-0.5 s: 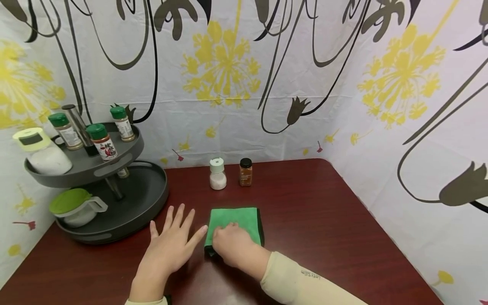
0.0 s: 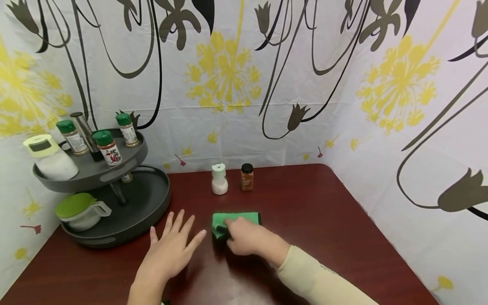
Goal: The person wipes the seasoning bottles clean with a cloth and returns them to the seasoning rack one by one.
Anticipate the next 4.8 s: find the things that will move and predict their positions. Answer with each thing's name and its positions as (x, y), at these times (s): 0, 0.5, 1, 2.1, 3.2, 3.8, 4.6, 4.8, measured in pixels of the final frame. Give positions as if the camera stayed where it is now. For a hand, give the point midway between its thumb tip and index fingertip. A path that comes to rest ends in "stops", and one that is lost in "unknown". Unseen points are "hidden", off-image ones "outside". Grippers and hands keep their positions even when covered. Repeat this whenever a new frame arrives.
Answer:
green cloth with black trim: (232, 221) (251, 206) (263, 200) (289, 197) (287, 199) (285, 198) (276, 195) (273, 194)
salt shaker with pale green lid: (220, 180) (220, 180) (220, 180) (220, 180) (220, 178) (220, 178) (230, 188) (229, 198)
left hand: (205, 225) (203, 225) (202, 228) (235, 226) (222, 172) (225, 175) (237, 180) (237, 191)
right hand: (232, 234) (263, 191) (277, 195) (300, 190) (299, 190) (299, 190) (290, 186) (286, 185)

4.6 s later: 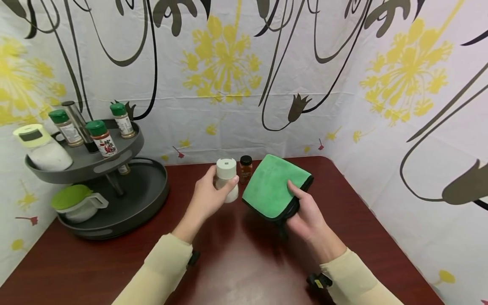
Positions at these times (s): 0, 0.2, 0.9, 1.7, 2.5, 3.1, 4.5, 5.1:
green cloth with black trim: (274, 187) (271, 186) (264, 181) (228, 179) (227, 187) (224, 194) (217, 202) (216, 194)
salt shaker with pale green lid: (227, 180) (226, 190) (230, 203) hidden hidden hidden hidden hidden
left hand: (235, 172) (235, 183) (240, 196) (242, 209) (237, 217) (233, 216) (224, 211) (227, 209)
right hand: (289, 178) (285, 177) (266, 185) (236, 185) (233, 195) (236, 203) (233, 208) (231, 199)

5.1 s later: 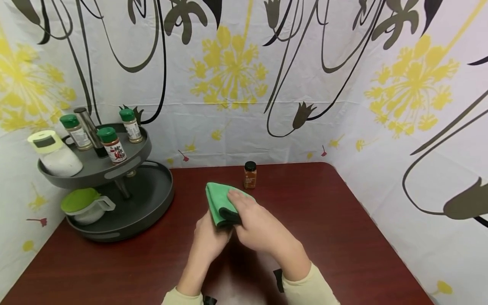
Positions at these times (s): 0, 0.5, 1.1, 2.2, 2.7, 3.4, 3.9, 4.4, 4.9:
green cloth with black trim: (223, 202) (222, 201) (221, 209) (218, 209) (219, 203) (221, 193) (238, 196) (245, 197) (240, 201)
salt shaker with pale green lid: hidden hidden hidden hidden hidden (226, 224) (218, 209) (227, 210) (220, 205)
right hand: (237, 208) (233, 206) (233, 214) (229, 215) (230, 208) (227, 198) (233, 200) (243, 198) (236, 205)

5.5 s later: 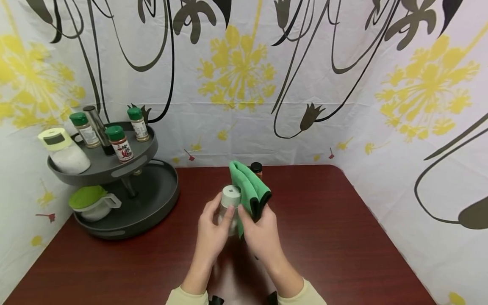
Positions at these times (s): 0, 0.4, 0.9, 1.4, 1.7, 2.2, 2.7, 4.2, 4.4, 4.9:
green cloth with black trim: (249, 190) (248, 208) (247, 198) (249, 198) (245, 208) (252, 203) (248, 219) (247, 233) (251, 211) (251, 216)
salt shaker with pale green lid: (230, 210) (227, 209) (226, 208) (227, 218) (222, 219) (226, 221) (225, 221) (222, 225) (229, 226) (229, 223)
left hand: (232, 199) (229, 199) (229, 199) (228, 205) (223, 205) (230, 207) (231, 208) (228, 211) (234, 214) (236, 212)
right hand: (248, 198) (247, 216) (247, 210) (250, 205) (244, 218) (248, 210) (246, 227) (248, 242) (251, 222) (248, 231)

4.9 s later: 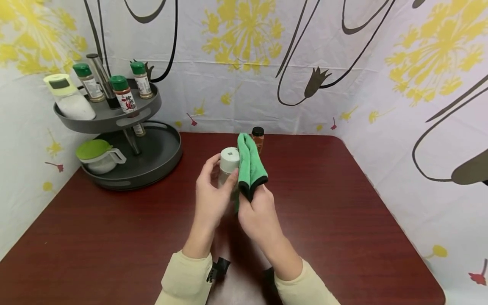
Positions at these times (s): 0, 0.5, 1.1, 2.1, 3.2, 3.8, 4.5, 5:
green cloth with black trim: (250, 166) (260, 153) (249, 171) (249, 171) (253, 165) (249, 140) (253, 136) (247, 165)
salt shaker with pale green lid: (229, 171) (237, 170) (228, 168) (229, 167) (235, 157) (232, 151) (236, 155) (229, 154)
left hand: (236, 162) (243, 162) (231, 156) (235, 159) (239, 147) (237, 141) (239, 145) (233, 144)
right hand: (247, 180) (261, 161) (246, 191) (248, 184) (254, 168) (249, 151) (253, 147) (249, 179)

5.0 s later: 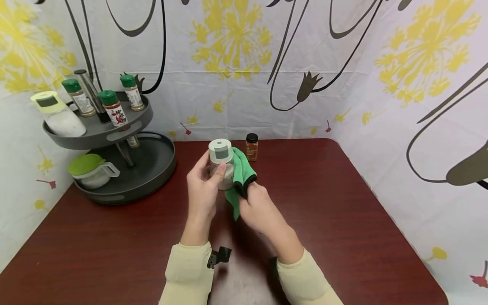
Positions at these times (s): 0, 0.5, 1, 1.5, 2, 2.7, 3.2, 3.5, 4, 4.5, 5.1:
green cloth with black trim: (241, 175) (245, 158) (240, 191) (259, 156) (250, 173) (246, 166) (257, 150) (247, 162) (257, 157) (251, 171) (251, 156)
salt shaker with pale green lid: (221, 164) (227, 168) (222, 169) (237, 171) (229, 167) (228, 166) (236, 172) (229, 168) (235, 172) (229, 167) (232, 167)
left hand: (225, 154) (235, 160) (227, 159) (240, 166) (234, 163) (234, 165) (241, 169) (235, 167) (240, 169) (234, 164) (238, 167)
right hand: (243, 188) (246, 167) (245, 189) (257, 159) (244, 174) (243, 173) (253, 158) (242, 173) (254, 161) (244, 181) (247, 167)

